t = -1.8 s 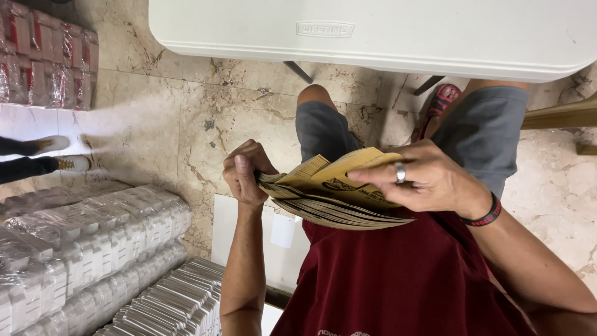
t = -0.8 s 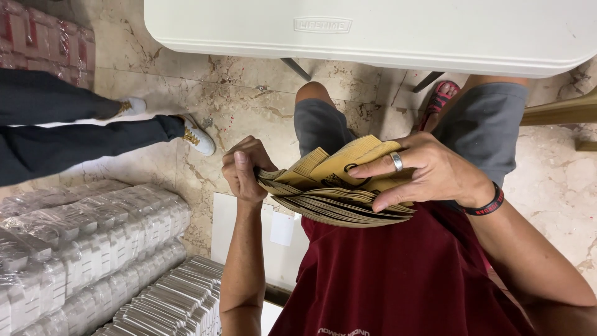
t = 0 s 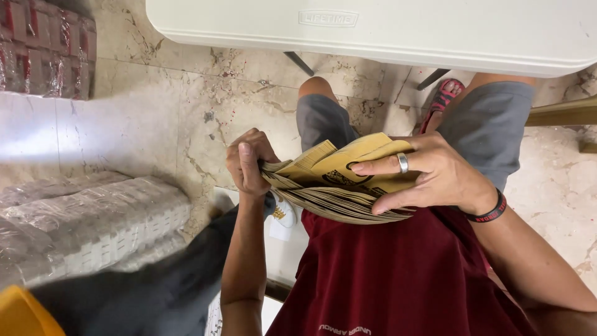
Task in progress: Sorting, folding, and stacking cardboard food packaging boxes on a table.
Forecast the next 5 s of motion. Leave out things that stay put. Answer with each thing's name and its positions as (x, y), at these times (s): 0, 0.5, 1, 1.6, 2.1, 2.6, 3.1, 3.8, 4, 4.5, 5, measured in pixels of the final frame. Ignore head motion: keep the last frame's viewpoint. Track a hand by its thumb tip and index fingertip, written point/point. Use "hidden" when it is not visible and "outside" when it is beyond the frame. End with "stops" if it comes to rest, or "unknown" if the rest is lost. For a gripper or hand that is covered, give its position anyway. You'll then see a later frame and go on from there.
right hand: (374, 217)/(357, 168) (373, 164)/(350, 159) (365, 212)/(348, 161) (374, 195)/(344, 167) (363, 216)/(345, 166) (362, 206)/(347, 168) (363, 213)/(339, 168) (361, 212)/(343, 168) (353, 173)/(342, 159) (350, 222)/(334, 164) (355, 211)/(337, 165)

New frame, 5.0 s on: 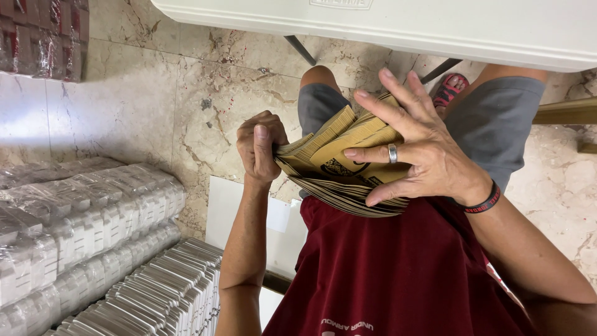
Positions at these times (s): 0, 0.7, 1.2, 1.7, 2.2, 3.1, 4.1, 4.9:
left hand: (262, 126)/(276, 154) (263, 125)/(280, 151) (265, 128)/(278, 155) (267, 127)/(280, 153) (269, 128)/(280, 154) (272, 126)/(285, 151) (290, 117)/(295, 128) (309, 146)/(302, 127)
right hand: (362, 203)/(346, 156) (353, 214)/(340, 158) (358, 206)/(343, 161) (360, 196)/(338, 162) (355, 209)/(340, 161) (360, 199)/(341, 164) (389, 195)/(414, 128) (406, 175)/(417, 148)

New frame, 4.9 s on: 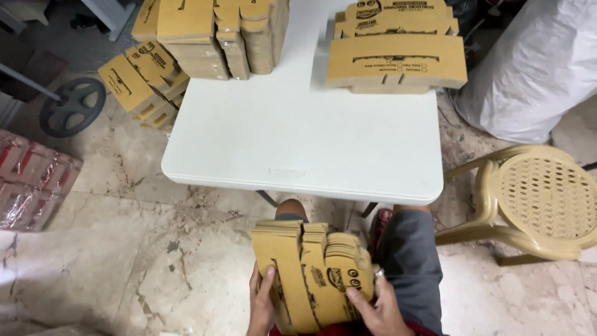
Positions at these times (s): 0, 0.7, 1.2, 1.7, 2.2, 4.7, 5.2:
stack of flat brown takoyaki boxes: (310, 276) (383, 173) (383, 153) (382, 155) (386, 149) (379, 148) (379, 148)
stack of flat brown takoyaki boxes: hidden hidden hidden hidden hidden (216, 8) outside
left hand: (274, 267)/(268, 254) (393, 134)/(398, 109) (315, 156)/(302, 132) (329, 208)/(315, 159) (336, 203)/(316, 152) (190, 11)/outside unknown
right hand: (353, 286)/(358, 263) (399, 230)/(390, 222) (394, 203)/(387, 208) (450, 190)/(441, 202) (443, 202)/(442, 197) outside outside

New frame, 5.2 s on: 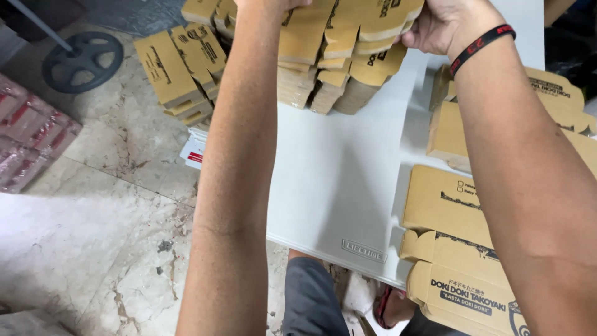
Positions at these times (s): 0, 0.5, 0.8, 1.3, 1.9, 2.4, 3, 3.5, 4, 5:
stack of flat brown takoyaki boxes: (340, 21) (341, 63) (321, 184) (315, 190) (334, 179) (257, 306) outside outside outside outside
right hand: outside (381, 29)/(341, 16) (338, 183)/(358, 165) (325, 198)/(344, 146) (313, 179)/(356, 162) (296, 303)/(361, 301) outside/(310, 298) outside/(347, 335) outside outside

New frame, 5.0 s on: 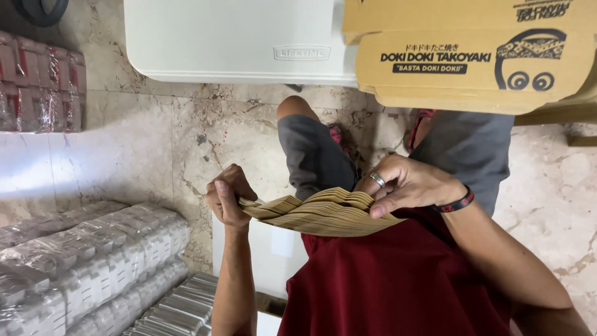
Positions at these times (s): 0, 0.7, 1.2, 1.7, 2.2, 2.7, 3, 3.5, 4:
right hand: (367, 218)/(353, 214) (358, 226)/(335, 195) (357, 204)/(338, 192) (360, 217)/(339, 195) (353, 202)/(330, 194) (356, 223)/(335, 195) (357, 223)/(336, 196) (355, 232)/(329, 197) (350, 220)/(329, 193)

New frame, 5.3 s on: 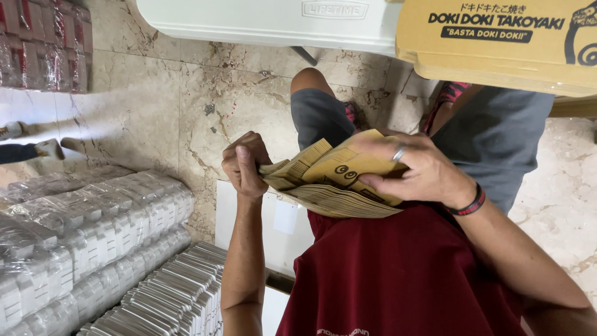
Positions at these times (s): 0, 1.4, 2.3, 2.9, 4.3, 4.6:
stack of flat brown takoyaki boxes: (498, 39) (498, 39) (498, 39) outside outside outside
stack of flat brown takoyaki boxes: (336, 179) (501, 99) outside outside outside outside
thin stack of flat brown takoyaki boxes: hidden (292, 141) outside stops
left hand: (241, 147)/(268, 174) (237, 157)/(248, 140) (478, 23)/outside outside outside outside
right hand: (362, 181)/(358, 150) (576, 137)/outside outside/(501, 48) outside outside unknown

